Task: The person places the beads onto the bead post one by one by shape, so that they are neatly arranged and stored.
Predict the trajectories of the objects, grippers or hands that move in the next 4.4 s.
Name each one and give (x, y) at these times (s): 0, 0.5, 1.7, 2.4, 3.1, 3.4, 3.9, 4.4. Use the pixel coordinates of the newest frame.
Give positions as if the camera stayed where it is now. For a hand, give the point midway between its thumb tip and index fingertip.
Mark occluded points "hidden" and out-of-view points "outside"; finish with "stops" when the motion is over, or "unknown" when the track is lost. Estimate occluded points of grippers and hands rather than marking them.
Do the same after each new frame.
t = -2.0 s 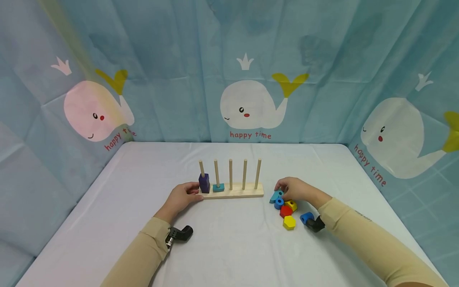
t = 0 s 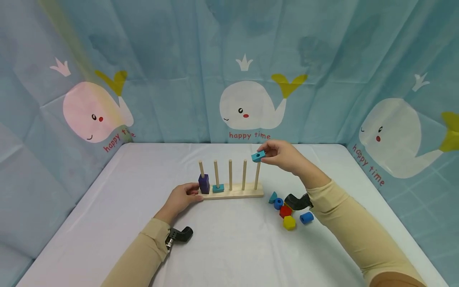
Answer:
teal triangular bead: (258, 156) (229, 156) (215, 161) (216, 168) (217, 182) stops
right hand: (255, 157) (226, 159) (212, 159) (214, 169) (215, 182) (216, 185) (219, 180) (227, 172)

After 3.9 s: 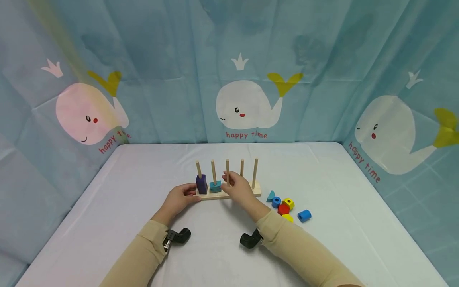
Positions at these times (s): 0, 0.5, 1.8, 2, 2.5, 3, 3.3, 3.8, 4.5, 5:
teal triangular bead: (271, 196) (271, 196) (271, 196) (270, 198) (272, 197) (272, 197) (273, 197) (272, 192) (268, 157) (252, 149)
right hand: (217, 180) (224, 171) (265, 192) (266, 194) (268, 195) (271, 197) (271, 198) (271, 192) (266, 158) (250, 150)

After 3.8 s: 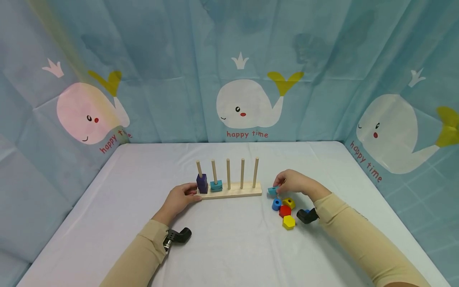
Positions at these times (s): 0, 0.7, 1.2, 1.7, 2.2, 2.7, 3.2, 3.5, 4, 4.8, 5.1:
teal triangular bead: (273, 192) (269, 157) (253, 149) (229, 152) (214, 157) (212, 162) (213, 167) (213, 169) (215, 179) stops
right hand: (272, 191) (267, 157) (250, 150) (226, 153) (210, 158) (209, 162) (210, 164) (212, 166) (212, 178) (214, 179) (218, 178)

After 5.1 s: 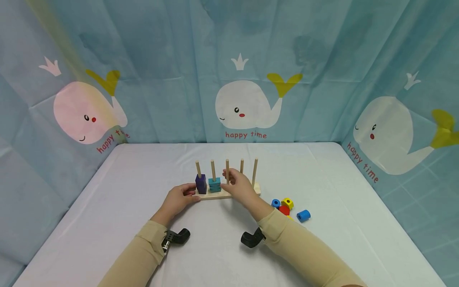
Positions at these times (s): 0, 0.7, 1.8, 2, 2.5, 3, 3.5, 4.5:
yellow hexagonal bead: (288, 203) hidden (287, 202) (287, 201) (288, 200) (284, 178) (268, 154) (229, 154)
right hand: (217, 179) (242, 184) (283, 204) (283, 205) (285, 203) (282, 179) (266, 155) (226, 154)

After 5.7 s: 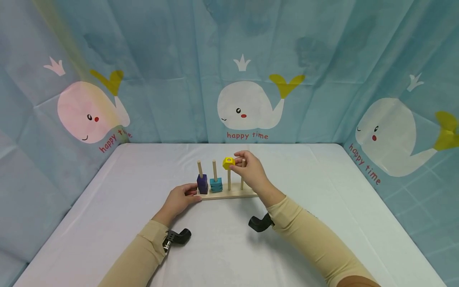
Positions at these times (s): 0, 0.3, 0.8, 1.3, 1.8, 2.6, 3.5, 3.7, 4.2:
yellow hexagonal bead: (229, 163) (229, 164) (229, 169) (229, 179) (229, 184) stops
right hand: (227, 162) (227, 165) (227, 171) (227, 180) (227, 185) (228, 186) (235, 179) (240, 178) (263, 184)

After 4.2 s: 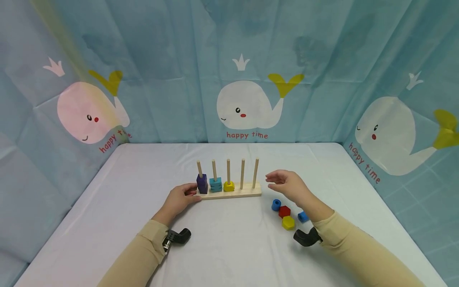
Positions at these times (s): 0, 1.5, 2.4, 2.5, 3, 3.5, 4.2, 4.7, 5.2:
red hexagonal bead: (284, 211) (285, 211) (284, 205) (284, 201) (274, 183) (256, 165) (232, 154) (229, 155) (228, 159)
right hand: (263, 183) (282, 214) (281, 206) (280, 203) (272, 184) (252, 167) (228, 155) stops

